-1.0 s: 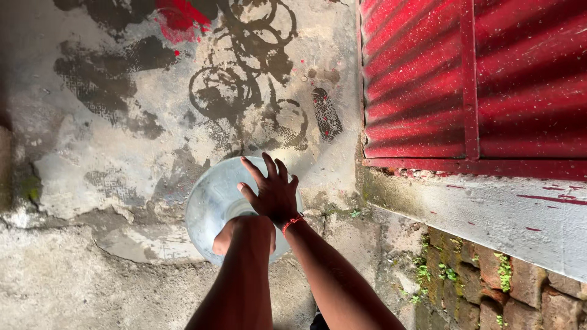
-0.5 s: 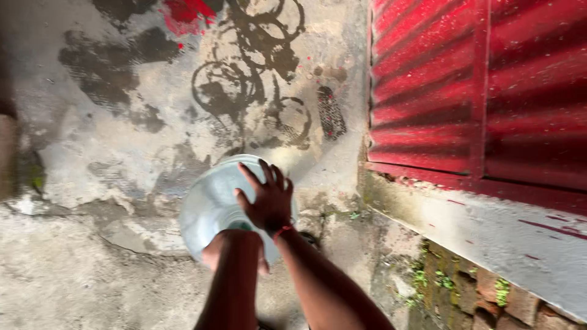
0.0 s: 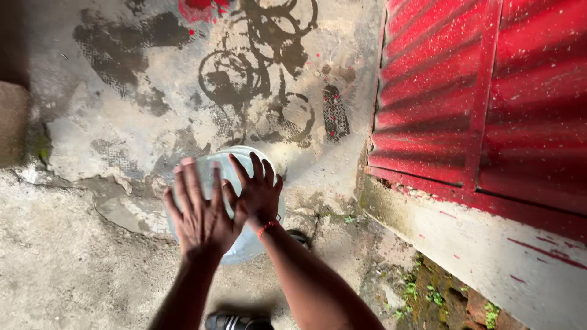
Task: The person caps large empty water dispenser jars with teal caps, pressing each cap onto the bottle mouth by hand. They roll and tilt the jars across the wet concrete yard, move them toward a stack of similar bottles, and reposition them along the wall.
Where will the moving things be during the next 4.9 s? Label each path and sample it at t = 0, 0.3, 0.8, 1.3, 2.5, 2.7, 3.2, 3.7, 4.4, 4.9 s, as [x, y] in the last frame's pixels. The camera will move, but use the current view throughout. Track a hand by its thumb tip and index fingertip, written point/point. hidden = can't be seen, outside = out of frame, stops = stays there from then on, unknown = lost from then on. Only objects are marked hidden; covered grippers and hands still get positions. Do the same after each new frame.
large clear water jar with teal cap: [227, 205] [223, 204] [223, 203] [219, 223] [120, 310] [130, 293] [134, 307] [116, 316] outside outside
left hand: [240, 195]/[208, 159] [239, 211]/[228, 165] [231, 215]/[223, 175] [239, 241]/[229, 225] [123, 305]/[83, 297] [127, 290]/[94, 279] outside/[161, 320] outside/[166, 329] outside outside
right hand: [222, 181]/[229, 148] [220, 178]/[228, 148] [216, 183]/[231, 147] [217, 215]/[245, 164] [97, 311]/[82, 266] [119, 284]/[123, 232] [135, 317]/[117, 275] [97, 306]/[91, 269] outside/[66, 320] outside/[2, 301]

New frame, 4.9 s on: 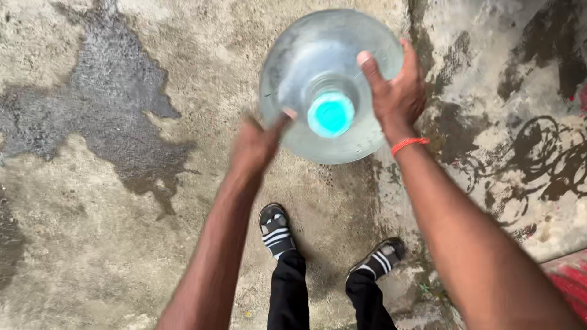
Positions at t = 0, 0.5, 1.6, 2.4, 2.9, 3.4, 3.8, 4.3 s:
large clear water jar with teal cap: [332, 87] [387, 68] [362, 67] [351, 70] [358, 65] [343, 70] [251, 32] [142, 2]
left hand: [297, 105]/[246, 105] [363, 21]/[317, 17] [313, 43]/[287, 38] [291, 44]/[264, 42] [387, 98]/[373, 67] [402, 91]/[336, 65] [243, 123]/[242, 135] [116, 17]/[174, 44]
right hand: [356, 55]/[402, 35] [427, 28]/[441, 24] [393, 39]/[413, 35] [386, 31]/[405, 31] [382, 60]/[422, 82] [357, 75]/[416, 80] [269, 19]/[323, 5] [121, 9]/outside

